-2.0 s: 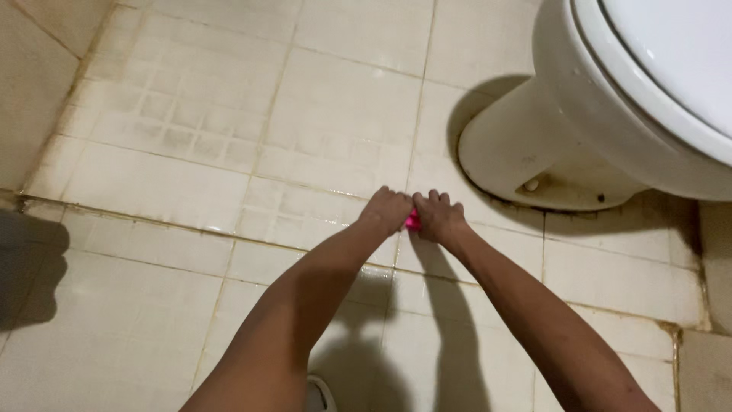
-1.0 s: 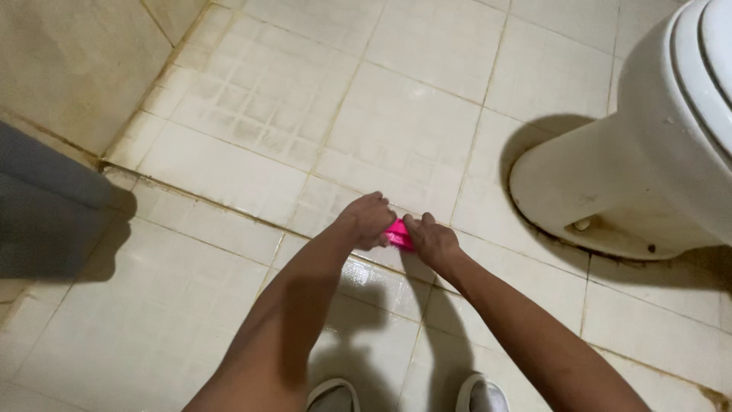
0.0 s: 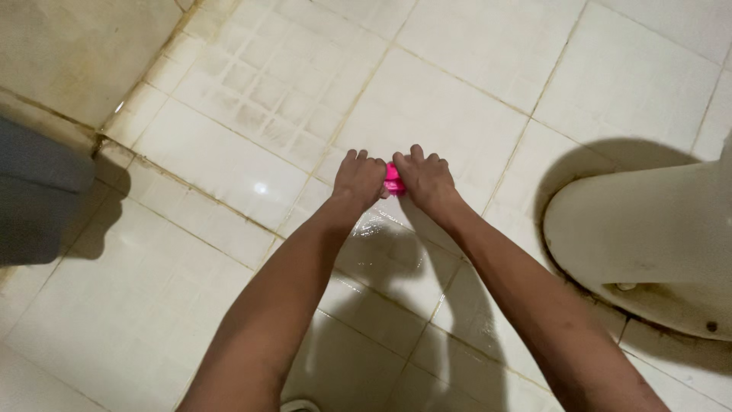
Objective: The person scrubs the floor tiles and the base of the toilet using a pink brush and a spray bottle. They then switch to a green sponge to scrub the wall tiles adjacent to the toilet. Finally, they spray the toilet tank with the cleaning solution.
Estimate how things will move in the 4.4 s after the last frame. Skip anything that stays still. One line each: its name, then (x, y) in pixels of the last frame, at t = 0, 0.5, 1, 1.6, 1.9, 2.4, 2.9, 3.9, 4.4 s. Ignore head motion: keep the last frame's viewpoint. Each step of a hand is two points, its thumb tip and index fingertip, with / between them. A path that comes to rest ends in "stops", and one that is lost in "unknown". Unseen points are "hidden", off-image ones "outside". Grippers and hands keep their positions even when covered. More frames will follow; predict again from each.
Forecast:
pink scrub brush: (393, 179) (398, 230) (374, 241) (384, 166) (383, 212) (387, 250) (398, 181) (308, 237) (274, 227)
left hand: (384, 195)/(373, 178) (389, 246)/(378, 227) (365, 257)/(360, 229) (375, 179)/(371, 156) (371, 218)/(367, 202) (370, 248)/(370, 245) (378, 184)/(382, 177) (294, 232)/(296, 229) (261, 233)/(265, 212)
right hand: (407, 184)/(407, 165) (405, 241)/(410, 221) (386, 244)/(387, 230) (396, 174)/(397, 152) (392, 220)/(394, 197) (395, 266)/(400, 239) (396, 193)/(408, 169) (307, 247)/(319, 223) (276, 236)/(287, 212)

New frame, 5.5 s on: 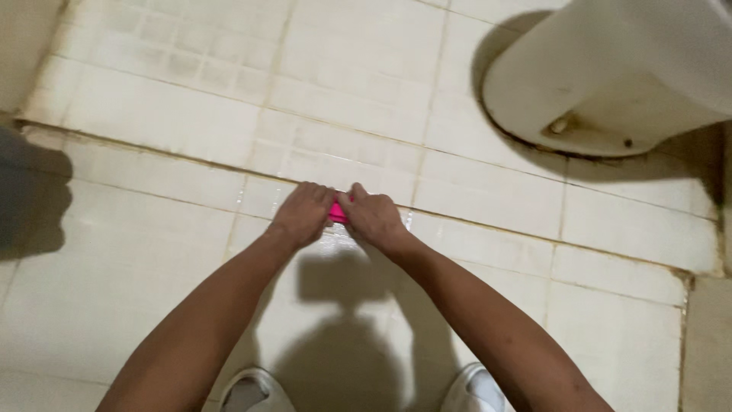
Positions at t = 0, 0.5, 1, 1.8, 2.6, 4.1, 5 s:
pink scrub brush: (339, 212) (430, 215) (355, 216) (493, 259) (560, 311) (625, 325) (638, 328)
left hand: (330, 221)/(330, 194) (419, 227)/(418, 202) (347, 226)/(347, 195) (476, 271)/(481, 245) (550, 300)/(552, 290) (616, 316)/(615, 305) (629, 319)/(631, 309)
right hand: (350, 219)/(347, 198) (440, 224)/(443, 205) (369, 228)/(370, 203) (500, 264)/(503, 246) (557, 327)/(577, 307) (623, 336)/(648, 324) (645, 339)/(661, 329)

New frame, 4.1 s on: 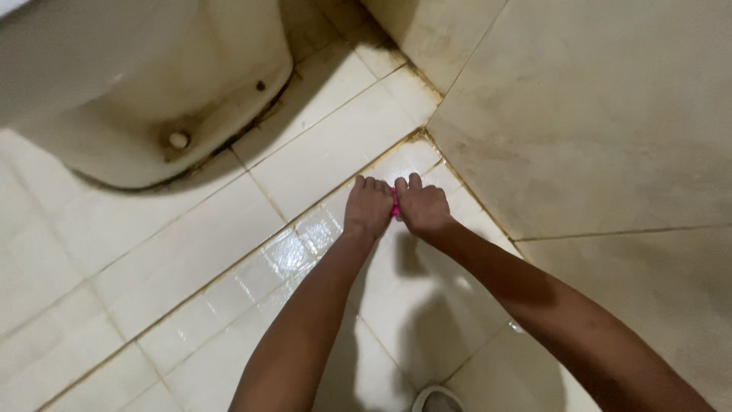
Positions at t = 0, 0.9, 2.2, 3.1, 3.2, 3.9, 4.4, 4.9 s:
pink scrub brush: (395, 205) (408, 198) (416, 136) (386, 161) (382, 165) (293, 145) (300, 124) (337, 141)
left hand: (382, 204)/(379, 193) (397, 197)/(395, 186) (405, 137)/(405, 129) (375, 157)/(374, 158) (367, 160)/(367, 160) (286, 143)/(297, 138) (297, 123)/(296, 112) (329, 143)/(322, 127)
right hand: (399, 216)/(407, 190) (417, 203)/(420, 185) (417, 159)/(423, 144) (394, 167)/(397, 163) (386, 171)/(392, 167) (294, 162)/(310, 139) (299, 131)/(311, 108) (345, 149)/(348, 120)

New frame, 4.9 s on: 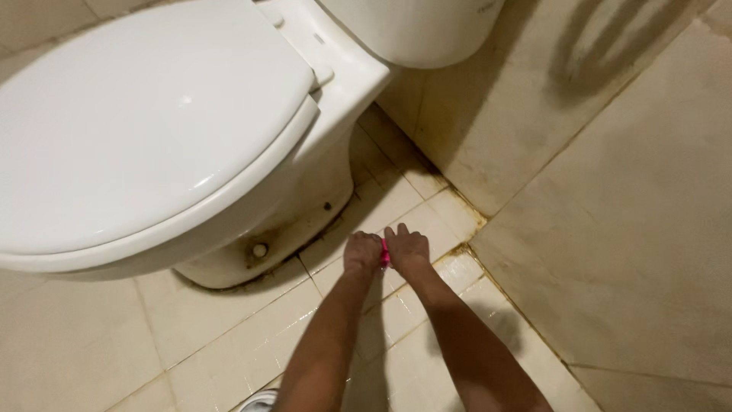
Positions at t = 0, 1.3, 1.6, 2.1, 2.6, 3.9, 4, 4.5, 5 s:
pink scrub brush: (385, 252) (274, 317) (271, 329) (272, 290) (208, 287) (261, 263) (233, 271) (268, 255) (323, 248)
left hand: (378, 253)/(371, 240) (271, 330)/(263, 311) (261, 345)/(258, 324) (263, 294)/(263, 287) (201, 299)/(197, 284) (260, 271)/(256, 262) (223, 279)/(221, 266) (262, 266)/(263, 260) (309, 258)/(312, 243)
right hand: (394, 259)/(395, 235) (283, 329)/(284, 298) (278, 340)/(279, 312) (273, 303)/(279, 275) (201, 300)/(211, 272) (256, 267)/(261, 247) (231, 268)/(230, 252) (259, 239)/(266, 233) (337, 253)/(332, 236)

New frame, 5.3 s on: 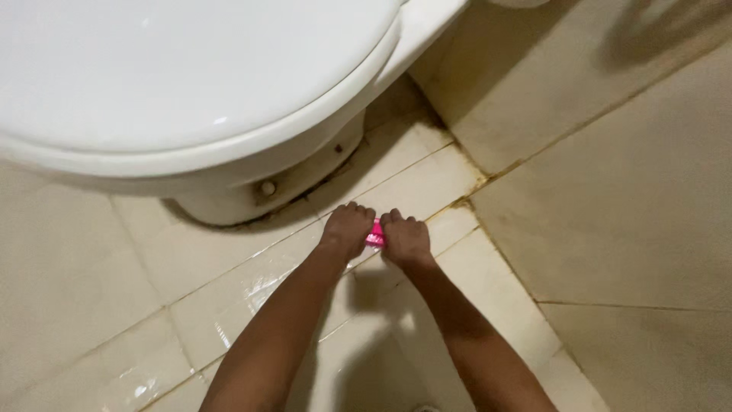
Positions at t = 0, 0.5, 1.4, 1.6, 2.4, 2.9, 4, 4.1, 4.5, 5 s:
pink scrub brush: (376, 232) (484, 221) hidden hidden hidden hidden hidden hidden hidden hidden
left hand: (356, 240)/(362, 223) (444, 225)/(458, 200) unknown
right hand: (389, 244)/(389, 226) (504, 250)/(507, 214) unknown

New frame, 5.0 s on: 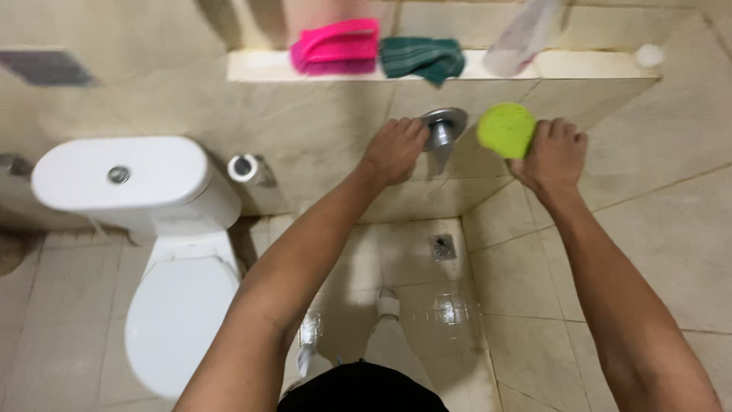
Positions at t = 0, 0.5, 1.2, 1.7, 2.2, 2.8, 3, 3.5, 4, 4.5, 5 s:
green sponge: (526, 137) (309, 156) (307, 194) (319, 211) (294, 217) (286, 227) (281, 227) (281, 211) (292, 202) (296, 196) (293, 206)
left hand: (409, 162)/(418, 136) (292, 191)/(292, 139) (309, 211)/(306, 196) (315, 208)/(315, 207) (292, 207)/(288, 203) (281, 218)/(278, 212) (280, 217)/(268, 214) (290, 212)/(273, 199) (307, 203)/(287, 190) (304, 207)/(292, 193) (301, 215)/(290, 204)
right hand: (512, 155)/(542, 127) (330, 176)/(322, 145) (313, 195)/(308, 189) (317, 210)/(316, 206) (299, 219)/(294, 205) (295, 233)/(285, 218) (292, 227)/(288, 214) (292, 211)/(288, 201) (291, 202)/(277, 192) (293, 201)/(282, 191) (289, 211)/(280, 203)

